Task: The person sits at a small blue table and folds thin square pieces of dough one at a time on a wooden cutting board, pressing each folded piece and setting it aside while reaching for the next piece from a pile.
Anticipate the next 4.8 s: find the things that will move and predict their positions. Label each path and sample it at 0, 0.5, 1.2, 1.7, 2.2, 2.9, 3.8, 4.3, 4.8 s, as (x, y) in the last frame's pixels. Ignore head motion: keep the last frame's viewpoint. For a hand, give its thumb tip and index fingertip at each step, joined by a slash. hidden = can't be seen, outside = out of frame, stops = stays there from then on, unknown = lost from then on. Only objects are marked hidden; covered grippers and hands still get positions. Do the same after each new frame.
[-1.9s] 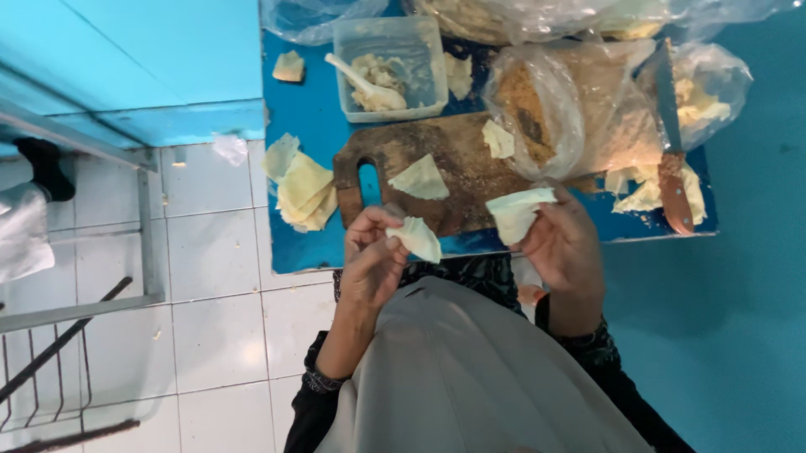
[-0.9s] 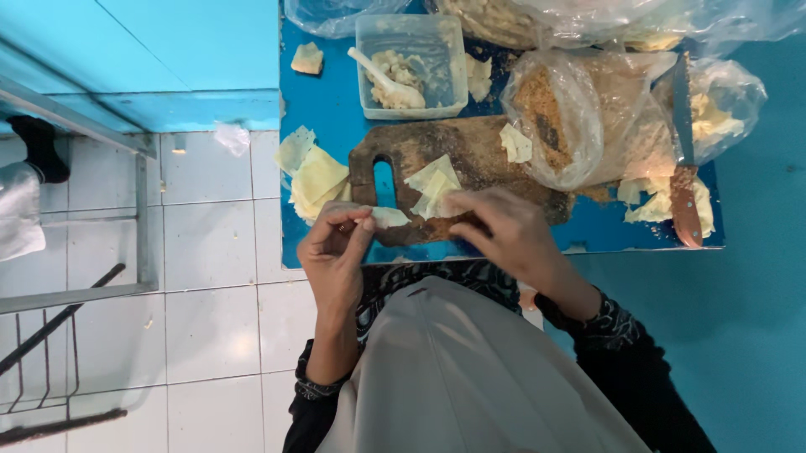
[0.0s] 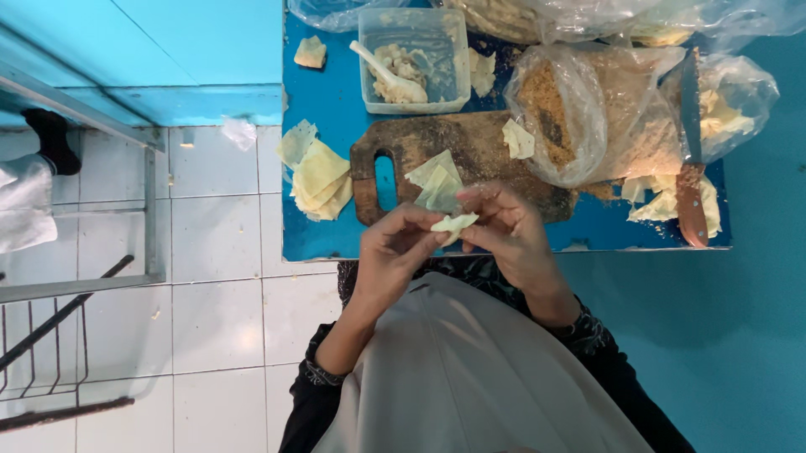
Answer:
thin pale dough wrapper: (453, 225) (449, 222) (447, 205) stops
left hand: (444, 233)/(442, 213) (429, 227)/(428, 191) (433, 218)/(436, 191) (431, 220)/(438, 192) (426, 224)/(437, 194) (428, 224)/(433, 194) (441, 220)/(449, 195) (407, 206)/(405, 192) (427, 217)/(414, 210)
right hand: (467, 228)/(463, 194) (469, 217)/(474, 188) (466, 190)/(465, 164) (516, 103)/(474, 76) (461, 48)/(424, 54) (472, 196)/(437, 172) (561, 142)/(551, 110) (544, 120)/(554, 100) (574, 157)/(572, 138)

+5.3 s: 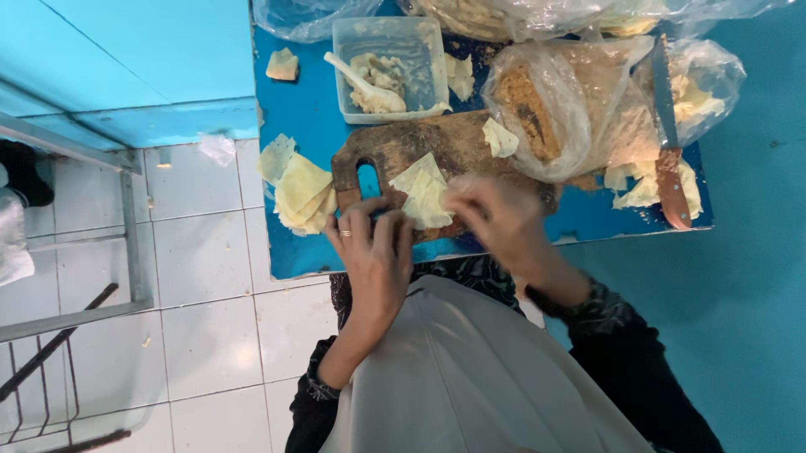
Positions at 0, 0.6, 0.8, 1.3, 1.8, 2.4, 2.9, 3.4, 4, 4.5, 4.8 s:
thin pale dough wrapper: (428, 209) (433, 209) (435, 209) (438, 210) (431, 206) (431, 209) (430, 203) (433, 198) (430, 190) (425, 179) (436, 174)
left hand: (406, 222)/(400, 215) (411, 224)/(407, 217) (419, 223)/(417, 215) (425, 215)/(421, 202) (421, 215)/(416, 211) (416, 222)/(413, 207) (416, 205)/(411, 198) (423, 202)/(414, 199) (423, 201)/(418, 195) (413, 196)/(409, 172) (415, 207)/(409, 188)
right hand: (452, 204)/(458, 187) (486, 223)/(458, 205) (477, 227)/(453, 209) (468, 220)/(455, 207) (447, 222)/(440, 209) (434, 235)/(431, 204) (434, 206)/(444, 199) (437, 201)/(446, 194) (436, 199)/(444, 187) (436, 182)/(444, 177) (443, 152)/(457, 147)

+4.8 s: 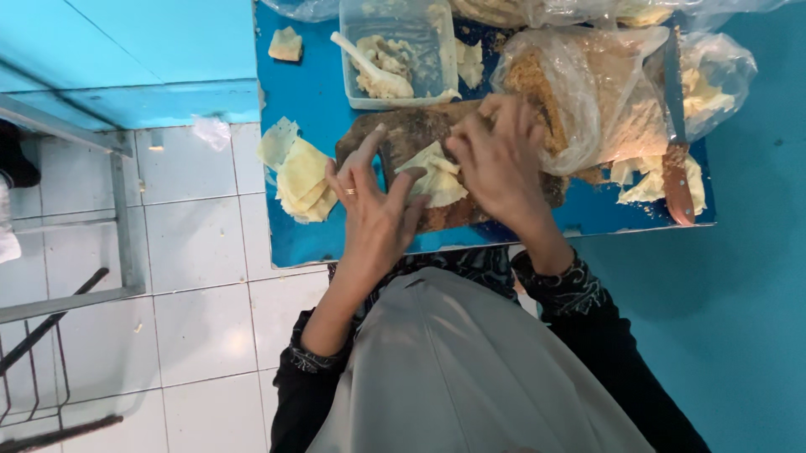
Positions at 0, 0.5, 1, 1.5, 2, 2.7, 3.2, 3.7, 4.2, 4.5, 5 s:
thin pale dough wrapper: (443, 164) (482, 146) hidden hidden hidden hidden hidden hidden hidden hidden hidden
left hand: (422, 197)/(417, 176) (420, 199)/(414, 185) (421, 203)/(412, 196) (418, 210)/(404, 201) (411, 203)/(403, 201) (423, 204)/(425, 194) (423, 198)/(425, 178) (412, 221)/(418, 201) (422, 218)/(426, 195) (427, 195)/(420, 187) (423, 194)/(422, 183)
right hand: (452, 141)/(466, 136) (494, 148)/(502, 131) unknown

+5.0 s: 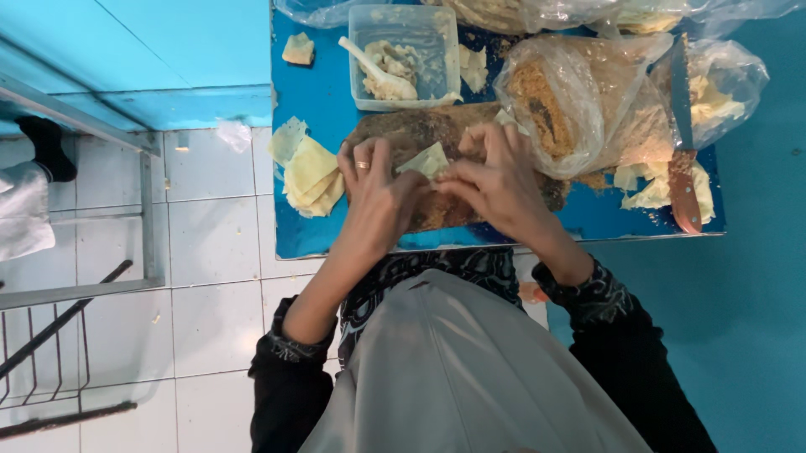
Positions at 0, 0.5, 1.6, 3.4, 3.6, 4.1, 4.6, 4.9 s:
thin pale dough wrapper: (432, 180) (431, 163) (432, 155) hidden hidden hidden hidden hidden
thin pale dough wrapper: (424, 160) hidden hidden (446, 169) (467, 161) (426, 191) (418, 203) (417, 203)
left hand: (420, 190)/(418, 179) (423, 175)/(417, 167) (419, 172)/(417, 164) (430, 154)/(439, 137) (449, 156)/(458, 142) (411, 209)/(409, 192) (394, 217)/(394, 200) (396, 217)/(395, 199)
right hand: (440, 190)/(448, 177) (436, 180)/(445, 168) (437, 174)/(443, 162) outside (624, 74)/(626, 61) (559, 143)/(557, 125) (558, 138)/(562, 129) (449, 194)/(452, 184)

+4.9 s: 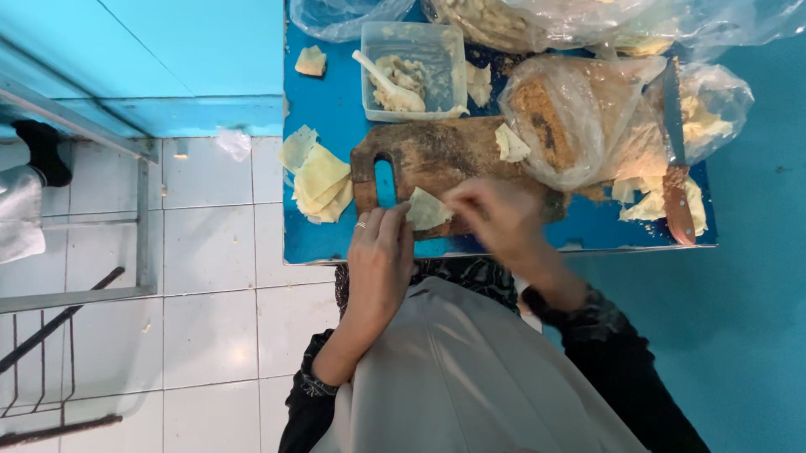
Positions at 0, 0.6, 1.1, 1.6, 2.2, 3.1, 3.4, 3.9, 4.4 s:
thin pale dough wrapper: (428, 210) (429, 209) (426, 206) (420, 206) (419, 202) (420, 200) (419, 203) (420, 205) (413, 197)
left hand: (407, 223)/(406, 206) (410, 228)/(417, 199) (417, 217)/(418, 198) (413, 227)/(412, 213) (417, 221)/(409, 215) (417, 216)/(413, 209) (415, 216)/(409, 207) (413, 216)/(409, 203) (369, 214)/(351, 198)
right hand: (459, 201)/(462, 192) (470, 219)/(455, 204) (462, 215)/(449, 205) (438, 219)/(436, 210) (430, 220)/(430, 207) (428, 214)/(436, 203) (425, 213)/(432, 203) (427, 213)/(434, 203) (407, 167)/(425, 158)

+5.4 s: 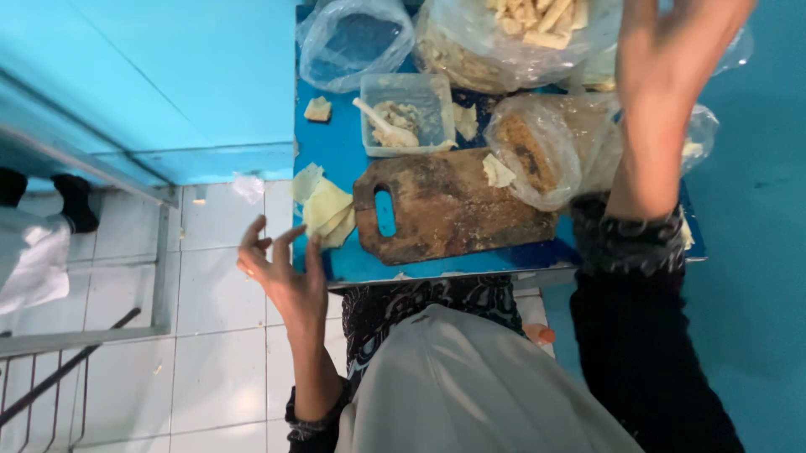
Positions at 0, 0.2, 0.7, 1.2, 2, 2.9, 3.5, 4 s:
stack of yellow dough wrappers: (327, 210) (327, 210) (320, 185) (395, 246) (448, 210) (421, 218) (337, 216) (337, 213)
left hand: (317, 239)/(304, 229) (302, 236)/(291, 227) (321, 243)/(297, 224) (335, 235)/(317, 217) (387, 244)/(393, 218) (423, 237)/(408, 208) (328, 227)/(312, 201) (352, 221)/(339, 201)

